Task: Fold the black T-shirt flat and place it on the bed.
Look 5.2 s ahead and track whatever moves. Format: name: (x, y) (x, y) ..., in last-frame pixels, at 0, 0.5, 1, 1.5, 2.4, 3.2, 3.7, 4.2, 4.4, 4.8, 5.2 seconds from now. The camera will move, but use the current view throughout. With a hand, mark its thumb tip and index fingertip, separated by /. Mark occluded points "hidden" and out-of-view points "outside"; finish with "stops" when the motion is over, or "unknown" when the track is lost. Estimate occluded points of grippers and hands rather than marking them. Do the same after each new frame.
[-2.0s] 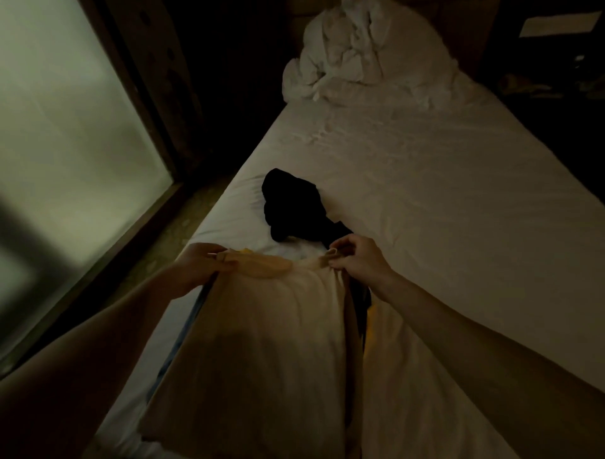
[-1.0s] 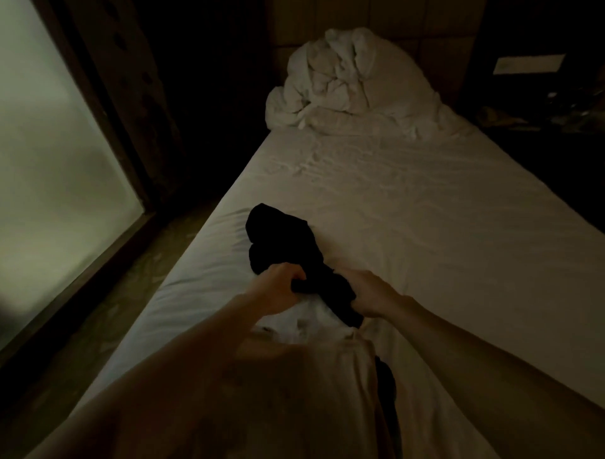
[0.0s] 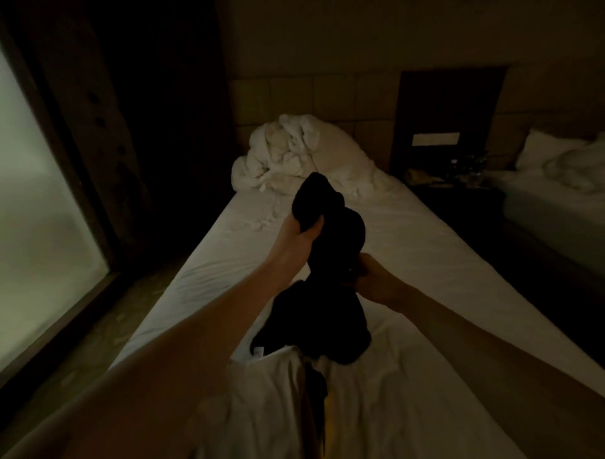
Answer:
black T-shirt: (323, 289) (398, 320) (423, 337) (332, 385) (390, 402) (376, 354) (402, 389) (358, 400) (352, 399) (371, 385) (389, 396)
left hand: (321, 215)/(323, 205) (303, 205)/(321, 201) (320, 198)/(315, 227) (260, 196)/(274, 191) (408, 347)/(383, 227) (318, 251)/(304, 269) (288, 260)/(264, 230) (356, 297)/(369, 253) (329, 281)/(341, 262) (320, 305)/(305, 260) (398, 311)/(352, 257)

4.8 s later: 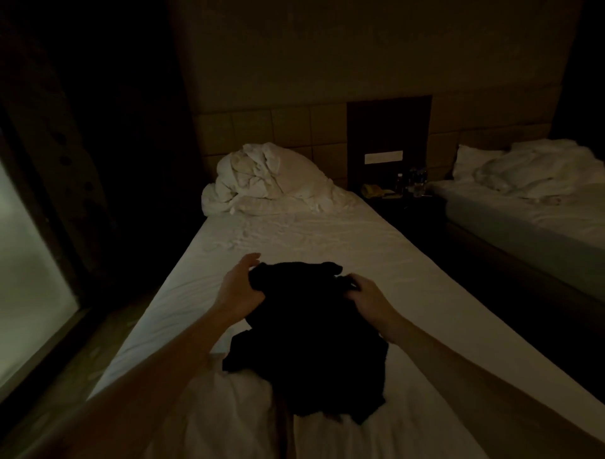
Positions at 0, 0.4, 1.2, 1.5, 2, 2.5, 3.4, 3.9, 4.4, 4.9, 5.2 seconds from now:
black T-shirt: (314, 339) (322, 337) (341, 334) (332, 318) (367, 285) (410, 278) (344, 346) (345, 371) (355, 375) (374, 364) (360, 370)
left hand: (273, 287)/(262, 258) (324, 281)/(296, 252) (304, 268)/(295, 268) (308, 253)/(289, 253) (282, 206)/(283, 211) (254, 71)/(252, 101) (299, 274)/(291, 278) (300, 312)/(278, 304) (263, 313)/(267, 318) (311, 277)/(310, 283) (307, 311)/(309, 315)
right hand: (340, 293)/(336, 296) (325, 276)/(318, 269) (359, 277)/(355, 271) (384, 252)/(391, 252) (440, 182)/(439, 188) (542, 58)/(560, 69) (361, 263)/(359, 265) (369, 292)/(372, 290) (415, 318)/(423, 319) (399, 286)/(402, 284) (359, 289)/(362, 285)

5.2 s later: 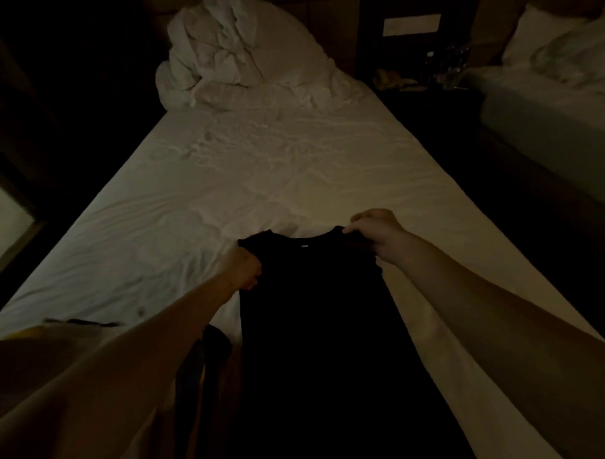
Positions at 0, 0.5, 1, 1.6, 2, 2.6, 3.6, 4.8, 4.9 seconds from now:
black T-shirt: (326, 355) (329, 399) (334, 430) outside (329, 430) (327, 419) (315, 324) (316, 286) (317, 275)
left hand: (258, 262)/(260, 269) (277, 433)/(275, 391) outside outside outside outside (224, 273)/(236, 266) (218, 212)/(225, 205) (196, 208)/(204, 201)
right hand: (341, 234)/(347, 226) (353, 364)/(363, 349) outside outside outside outside (374, 234)/(370, 247) (379, 194)/(378, 198) (406, 185)/(402, 187)

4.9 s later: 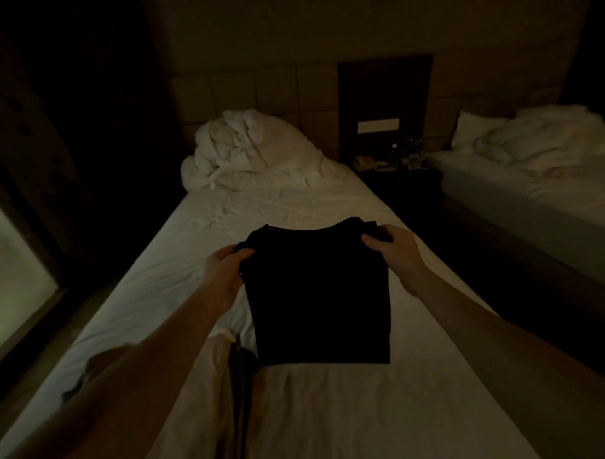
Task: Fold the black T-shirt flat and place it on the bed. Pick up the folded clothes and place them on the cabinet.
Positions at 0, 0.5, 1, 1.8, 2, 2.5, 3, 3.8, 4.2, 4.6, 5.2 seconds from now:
beige T-shirt: (189, 407) (189, 407) hidden hidden hidden hidden hidden hidden (171, 387) (150, 393) (174, 399)
black T-shirt: (320, 295) (318, 396) outside outside (167, 455) (167, 455) (167, 455) outside (154, 452) (144, 450) outside
stack of folded clothes: (194, 415) (194, 415) (194, 415) (194, 415) (194, 415) (194, 415) (194, 415) outside outside outside outside
left hand: (251, 253)/(255, 250) (164, 292)/(160, 301) outside (102, 361)/(82, 334) (147, 431)/(148, 386) (148, 416)/(147, 381) (106, 424)/(98, 374) (107, 434)/(78, 450) (90, 425)/(102, 408) (91, 412)/(79, 427) (87, 424)/(111, 395)
right hand: (364, 237)/(363, 238) (396, 251)/(396, 248) (158, 359)/(158, 348) (186, 370)/(205, 327) (141, 453)/(156, 396) (168, 420)/(179, 377) (180, 420)/(208, 363) (201, 417)/(246, 402) (186, 401)/(222, 382) (173, 408)/(206, 371) (149, 425)/(186, 411)

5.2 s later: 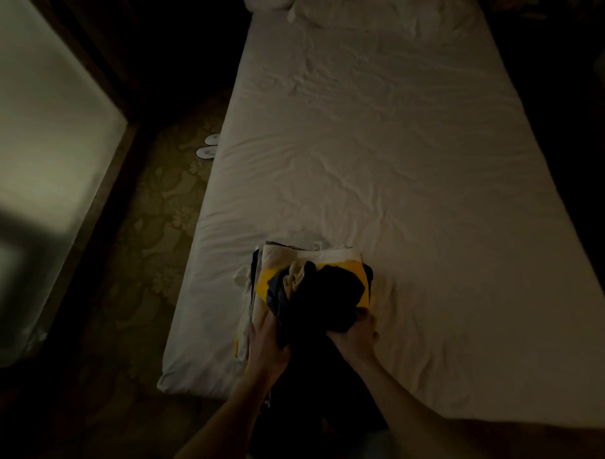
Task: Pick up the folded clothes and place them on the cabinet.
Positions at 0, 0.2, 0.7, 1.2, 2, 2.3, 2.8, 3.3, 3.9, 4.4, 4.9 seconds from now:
beige T-shirt: (294, 276) (290, 278) (277, 282) hidden hidden hidden hidden hidden hidden hidden hidden
black T-shirt: (314, 341) (312, 340) (313, 340) (326, 346) (304, 289) (284, 253) (176, 263) outside outside outside hidden
stack of folded clothes: (312, 333) (310, 333) (310, 337) (322, 346) (306, 290) (289, 254) (200, 259) (39, 314) outside outside outside
left hand: (299, 332)/(293, 302) (299, 328)/(287, 292) (307, 334)/(280, 306) (299, 325)/(284, 302) (239, 266)/(249, 259) (202, 228)/(220, 228) (54, 255)/(93, 242) outside outside unknown
right hand: (321, 325)/(336, 312) (320, 320)/(324, 305) (327, 320)/(329, 315) (354, 320)/(363, 304) (359, 247)/(356, 234) (337, 198)/(336, 191) (212, 187)/(221, 179) outside outside unknown

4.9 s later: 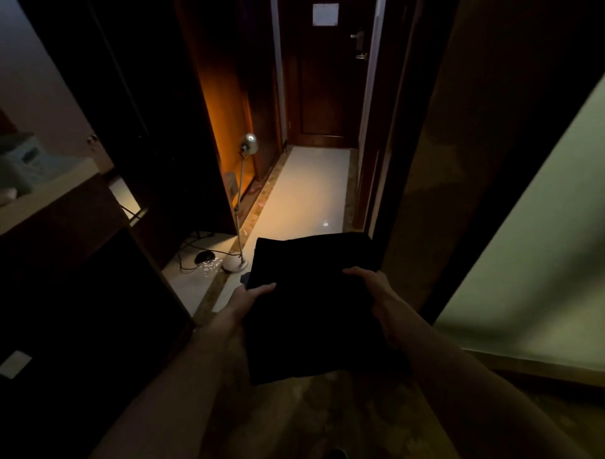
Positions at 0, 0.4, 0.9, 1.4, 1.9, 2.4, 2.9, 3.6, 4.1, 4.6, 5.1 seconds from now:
black T-shirt: (315, 306) (295, 248) (266, 200) (279, 172) (292, 147) (282, 128) (292, 118) (297, 106) (278, 96) (255, 100) (242, 110)
stack of folded clothes: (313, 309) (293, 250) (264, 202) (277, 173) (291, 148) (281, 129) (291, 118) (296, 107) (278, 97) (256, 101) (242, 110)
left hand: (273, 288)/(269, 281) (256, 234)/(257, 233) (236, 182)/(239, 185) (253, 156)/(254, 158) (269, 135)/(271, 135) (264, 117)/(265, 115) (274, 109)/(276, 109) (280, 97)/(276, 106) (261, 94)/(261, 96) (243, 96)/(238, 105) (231, 112)/(230, 113)
right hand: (345, 273)/(349, 271) (319, 220)/(319, 219) (286, 178)/(293, 185) (296, 153)/(303, 162) (307, 128)/(315, 138) (298, 115)/(302, 120) (304, 103)/(309, 111) (305, 92)/(306, 96) (282, 83)/(284, 87) (257, 89)/(256, 92) (240, 102)/(238, 104)

